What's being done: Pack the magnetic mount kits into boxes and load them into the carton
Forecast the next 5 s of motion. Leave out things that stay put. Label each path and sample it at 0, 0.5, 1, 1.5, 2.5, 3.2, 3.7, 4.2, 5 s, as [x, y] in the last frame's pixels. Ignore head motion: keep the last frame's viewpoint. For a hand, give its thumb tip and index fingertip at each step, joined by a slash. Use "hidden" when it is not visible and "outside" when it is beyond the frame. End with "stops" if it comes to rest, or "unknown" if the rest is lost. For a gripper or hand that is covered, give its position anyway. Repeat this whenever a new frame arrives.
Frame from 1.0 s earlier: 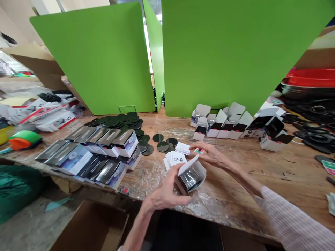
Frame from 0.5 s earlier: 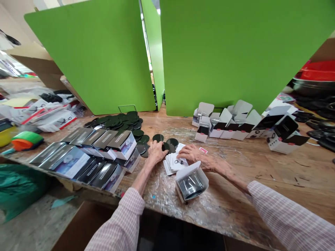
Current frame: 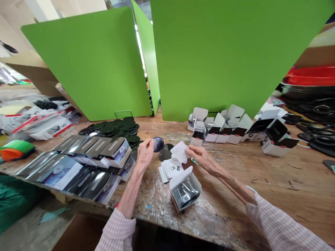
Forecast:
small black-and-white kit box: [185, 190] [185, 190] [189, 188] [187, 185] [194, 196] [189, 193] [159, 199] [74, 171] [74, 171]
small black-and-white kit box: [198, 135] [198, 135] [198, 135] [198, 135] [198, 135] [198, 135] [198, 135] [198, 135] [205, 149]
black round disc: [158, 144] [176, 148] [187, 190] [184, 184] hidden hidden hidden hidden hidden
white instruction leaflet: [180, 150] [185, 143] hidden hidden hidden hidden hidden hidden hidden
left hand: [155, 139]/[157, 143] [171, 140]/[170, 141] [180, 190]/[179, 172] [180, 190]/[180, 170] [182, 205]/[181, 183] [177, 205]/[185, 195] [138, 226]/[138, 208] [76, 184]/[66, 176] [175, 173]/[173, 158]

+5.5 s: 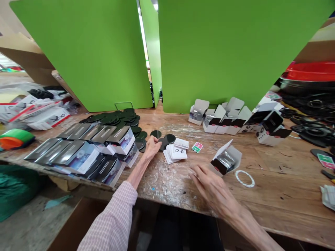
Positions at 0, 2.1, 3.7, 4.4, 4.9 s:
small black-and-white kit box: [226, 160] [226, 160] [207, 169] [207, 168] [147, 176]
black round disc: [163, 144] [249, 155] hidden hidden hidden
left hand: [160, 143]/[157, 142] [227, 167]/[217, 152] [202, 176]/[205, 165] [197, 174]/[204, 169] [141, 190]/[138, 179]
right hand: [195, 171]/[190, 170] [262, 155]/[257, 157] [214, 178]/[209, 164] [217, 180]/[210, 166] unknown

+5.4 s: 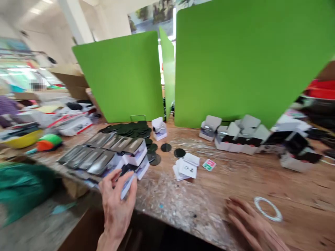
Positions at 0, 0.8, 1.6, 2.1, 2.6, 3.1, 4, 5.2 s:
small black-and-white kit box: [159, 130] [161, 128] [218, 184] [217, 188] [216, 189] [217, 190] [220, 195] [220, 199]
left hand: [135, 177]/[134, 171] [161, 128]/[153, 127] [212, 192]/[202, 181] [209, 195]/[201, 180] [206, 195]/[202, 176] [206, 198]/[202, 176] [207, 199]/[203, 179] [232, 216]/[199, 183]
right hand: [240, 230]/[227, 214] [215, 150]/[213, 151] [231, 202]/[219, 191] [224, 206]/[216, 198] [225, 194]/[220, 195] [225, 199]/[222, 208] [226, 210]/[218, 207] [242, 204]/[238, 202]

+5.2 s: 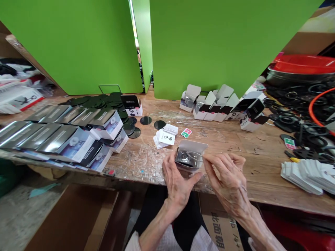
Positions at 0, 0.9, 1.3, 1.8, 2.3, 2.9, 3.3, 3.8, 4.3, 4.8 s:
small black-and-white kit box: [189, 159] [188, 159] [187, 158] [193, 156] [218, 152] [218, 152] [218, 152] [215, 153] [205, 155] [202, 160]
black round disc: hidden hidden hidden hidden hidden [140, 135] [149, 140] [219, 143] [200, 153] hidden
white instruction leaflet: hidden hidden hidden hidden [166, 137] [166, 137] [167, 138] [236, 142] hidden hidden
left hand: [197, 169]/[173, 149] [195, 171]/[172, 156] [194, 171]/[171, 156] [189, 171]/[176, 156] [139, 132]/[136, 125] [144, 137]/[145, 135] [148, 130]/[150, 130] [201, 147]/[199, 136] [192, 158]/[195, 145] [197, 166]/[192, 148]
right hand: [206, 160]/[203, 159] [195, 164]/[191, 165] [192, 169]/[183, 166] [195, 180]/[183, 167] [190, 157]/[179, 148] [175, 142]/[171, 145] [172, 137]/[172, 140] [224, 150]/[219, 145] [208, 162]/[197, 150] unknown

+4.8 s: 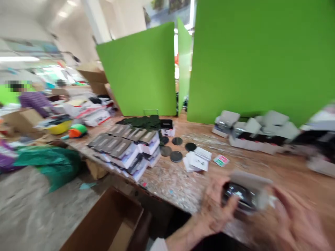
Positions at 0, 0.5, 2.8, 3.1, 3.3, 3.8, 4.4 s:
small black-and-white kit box: [244, 195] [244, 191] [132, 153] stops
small black-and-white kit box: [241, 136] [241, 136] [241, 136] [237, 133] [240, 136] [251, 177] [253, 177]
black round disc: [176, 156] [176, 156] [176, 156] [176, 156] [176, 156] [178, 154] [181, 162]
left hand: [237, 199]/[229, 177] [232, 192]/[237, 180] [151, 168]/[148, 160] [188, 183]/[193, 180] [186, 182]/[190, 181] [180, 158]/[180, 155] [176, 157]/[178, 162]

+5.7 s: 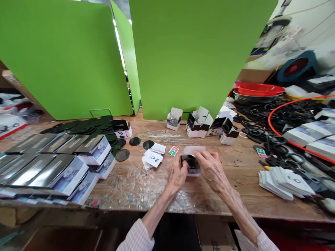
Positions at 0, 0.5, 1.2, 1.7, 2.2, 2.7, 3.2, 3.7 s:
small black-and-white kit box: [193, 162] [183, 171] [183, 172] [183, 170] [185, 173] stops
black round disc: [191, 161] [180, 169] [181, 170] [180, 169] [184, 163] [190, 160] [195, 161] [195, 161]
left hand: [187, 161]/[187, 154] [175, 169]/[177, 162] [175, 172]/[177, 164] [175, 172]/[178, 164] [176, 173]/[179, 164] [180, 166]/[183, 150] [179, 166]/[186, 153] [181, 164]/[185, 163]
right hand: [200, 157]/[192, 156] [187, 167]/[181, 162] [190, 168]/[181, 162] [188, 164]/[184, 168] [197, 162]/[191, 167] [202, 158]/[199, 161] [207, 161]/[205, 161] [209, 161]/[206, 160]

